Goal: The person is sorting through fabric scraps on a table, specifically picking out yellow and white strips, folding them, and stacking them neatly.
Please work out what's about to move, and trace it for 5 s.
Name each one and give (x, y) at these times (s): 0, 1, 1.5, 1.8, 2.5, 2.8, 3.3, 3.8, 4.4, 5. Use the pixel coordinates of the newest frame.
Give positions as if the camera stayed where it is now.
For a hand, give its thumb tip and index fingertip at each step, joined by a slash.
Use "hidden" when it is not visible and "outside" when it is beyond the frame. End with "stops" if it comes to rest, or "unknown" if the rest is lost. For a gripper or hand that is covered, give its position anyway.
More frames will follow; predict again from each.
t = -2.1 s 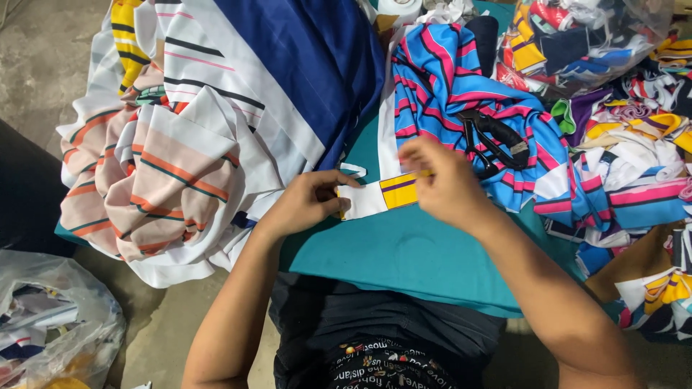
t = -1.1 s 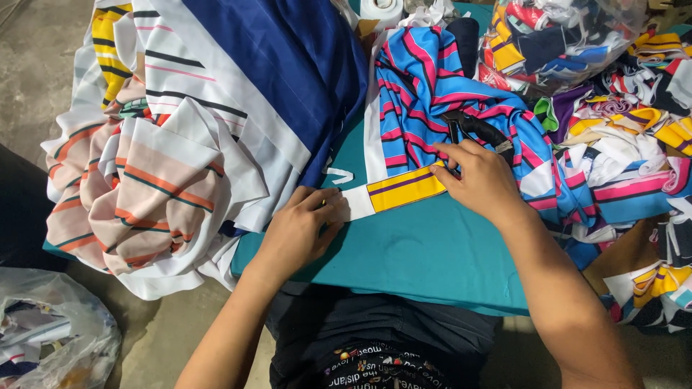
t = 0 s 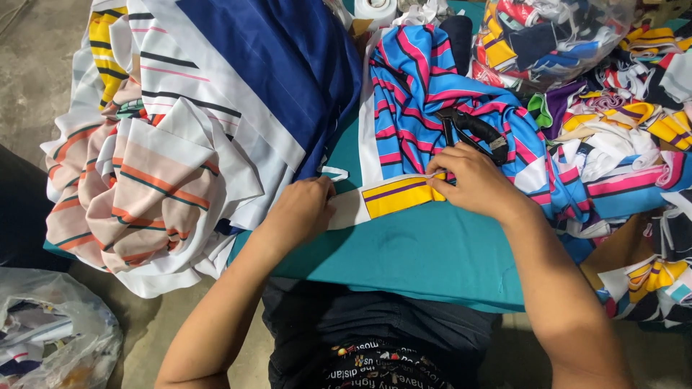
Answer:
yellow and white fabric strip with purple stripe: (387, 199) (409, 194) (406, 195) (406, 195) (405, 195) (405, 195) (408, 207) (403, 212) (419, 212) (425, 209)
left hand: (329, 205)/(329, 197) (351, 199)/(361, 193) (348, 194)/(362, 183) (349, 194)/(359, 187) (343, 188)/(350, 175) (346, 190)/(353, 187) (348, 203)/(352, 178) (342, 203)/(344, 193) (342, 206)/(342, 202) (343, 205)/(343, 200)
right hand: (432, 182)/(430, 176) (459, 200)/(455, 194) (459, 196)/(449, 183) (462, 200)/(450, 187) (465, 202)/(463, 197) (467, 208)/(464, 203) (470, 217)/(469, 190) (440, 198)/(446, 190) (346, 213)/(363, 214) (359, 204)/(368, 214)

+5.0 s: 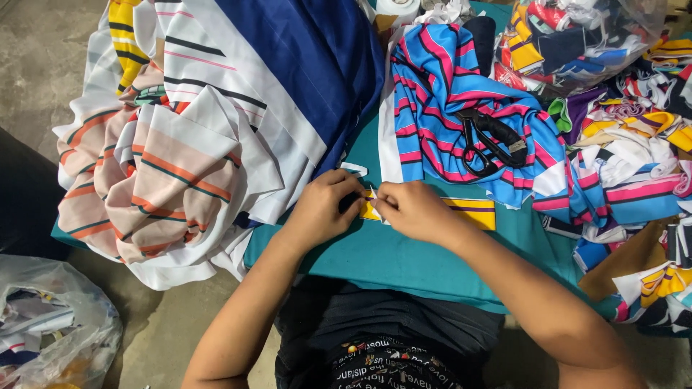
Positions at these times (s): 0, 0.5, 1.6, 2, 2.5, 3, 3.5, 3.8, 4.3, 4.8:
yellow and white fabric strip with purple stripe: (446, 209) (457, 210) (458, 209) (461, 210) (408, 211) (421, 209) (427, 214) (431, 217) (434, 209) (436, 211)
left hand: (362, 202)/(363, 196) (384, 185)/(378, 212) (379, 198)/(377, 202) (384, 194)/(381, 196) (383, 198)/(377, 199) (378, 196)/(371, 201) (379, 197)/(371, 199) (378, 200)/(371, 196) (382, 197)/(373, 198) (388, 202)/(382, 200)
right hand: (378, 201)/(387, 211) (390, 195)/(390, 207) (395, 199)/(387, 190) (397, 195)/(389, 197) (407, 210)/(407, 206) (420, 205)/(423, 211) (448, 210)/(452, 220) (474, 222)/(481, 228) (488, 203)/(479, 202) (493, 202)/(484, 200)

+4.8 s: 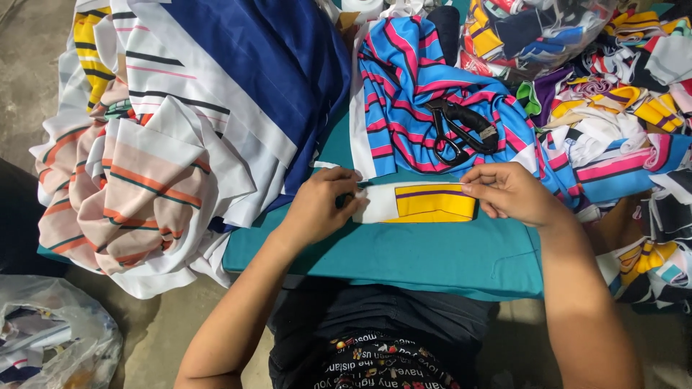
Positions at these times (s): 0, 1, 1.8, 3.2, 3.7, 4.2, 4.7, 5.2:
yellow and white fabric strip with purple stripe: (412, 202) (404, 209) (395, 204) (393, 205) (394, 204) (400, 207) stops
left hand: (361, 196)/(356, 194) (346, 214)/(350, 205) (338, 201)/(339, 197) (357, 225)/(361, 197) (350, 221)/(353, 209) (343, 216)/(346, 216) (349, 227)/(351, 228) (346, 219)/(342, 216)
right hand: (469, 190)/(461, 187) (454, 199)/(448, 187) (443, 188)/(438, 187) (431, 217)/(432, 187) (453, 190)/(459, 181) (459, 195)/(461, 185) (462, 184)/(459, 179) (460, 181)/(461, 177)

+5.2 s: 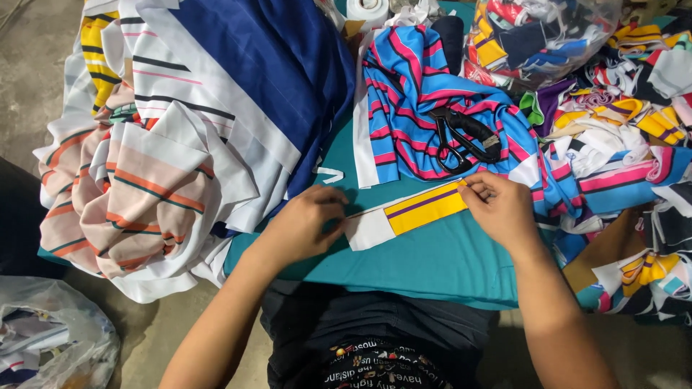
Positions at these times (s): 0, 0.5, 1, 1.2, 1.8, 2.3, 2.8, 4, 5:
yellow and white fabric strip with purple stripe: (407, 215) (424, 202) (413, 210) (402, 213) (373, 215) (372, 226) (372, 222) (399, 225) (410, 188)
left hand: (349, 226)/(344, 223) (423, 272)/(434, 217) (372, 264)/(379, 226) (362, 249)/(371, 226) (351, 239)/(357, 231) (350, 243)/(358, 234) (367, 234)/(359, 200) (372, 228)/(377, 218) (394, 168)/(401, 161)
right hand: (462, 189)/(463, 185) (475, 186)/(474, 184) (472, 182)/(471, 179) (443, 192)/(442, 183) (366, 223)/(365, 221) (382, 221)/(373, 217) (393, 216)/(392, 210) (421, 227)/(409, 220) (397, 183)/(402, 188)

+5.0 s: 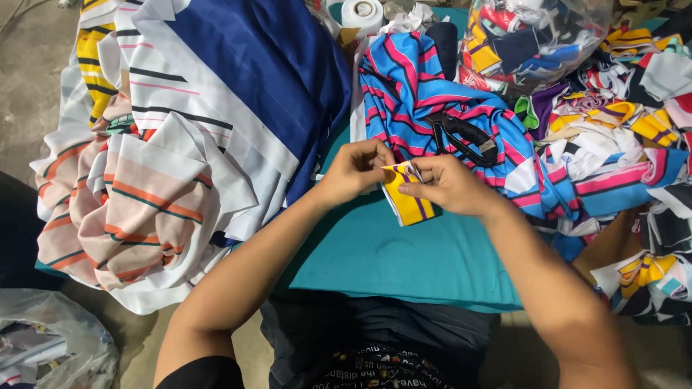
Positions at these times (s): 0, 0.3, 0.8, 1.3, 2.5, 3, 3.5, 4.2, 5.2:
yellow and white fabric strip with purple stripe: (409, 193) (408, 187) (401, 186) (403, 181) (400, 178) (399, 177) (400, 172) (396, 172) (393, 182)
left hand: (392, 175)/(399, 167) (401, 171)/(400, 159) (393, 167)/(393, 160) (396, 170)/(398, 156) (389, 169)/(397, 165) (384, 170)/(393, 162) (392, 172)/(397, 160) (383, 160)/(392, 157) (394, 165)/(378, 181)
right hand: (395, 189)/(401, 194) (404, 173)/(398, 173) (404, 174)/(398, 162) (417, 172)/(408, 156) (417, 162)/(404, 167) (416, 164)/(399, 167) (406, 170)/(403, 156) (411, 168)/(399, 162) (385, 187)/(386, 179)

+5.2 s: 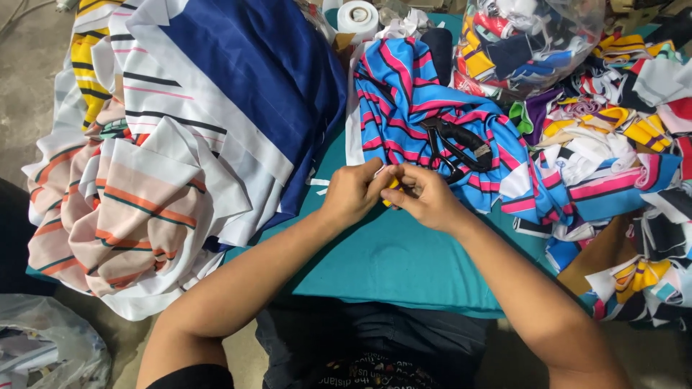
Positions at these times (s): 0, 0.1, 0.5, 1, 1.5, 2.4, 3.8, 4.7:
yellow and white fabric strip with purple stripe: (389, 186) (390, 184) (403, 163) (405, 161) (444, 132) hidden hidden hidden
long white fabric strip: (586, 151) (586, 151) (586, 151) (586, 151) (586, 151) (586, 151) (594, 155) (487, 138)
left hand: (391, 169)/(375, 185) (390, 166)/(376, 187) (419, 162)/(392, 169) (416, 159)/(402, 164) (402, 147)/(397, 155) (414, 168)/(396, 173) (560, 146)/(561, 140) (384, 115)/(390, 123)
right hand: (382, 191)/(383, 182) (382, 194)/(383, 186) (403, 178)/(401, 174) (397, 178)/(400, 163) (439, 149)/(458, 146) (512, 185)/(511, 152) (542, 187)/(546, 187) (538, 186)/(539, 181)

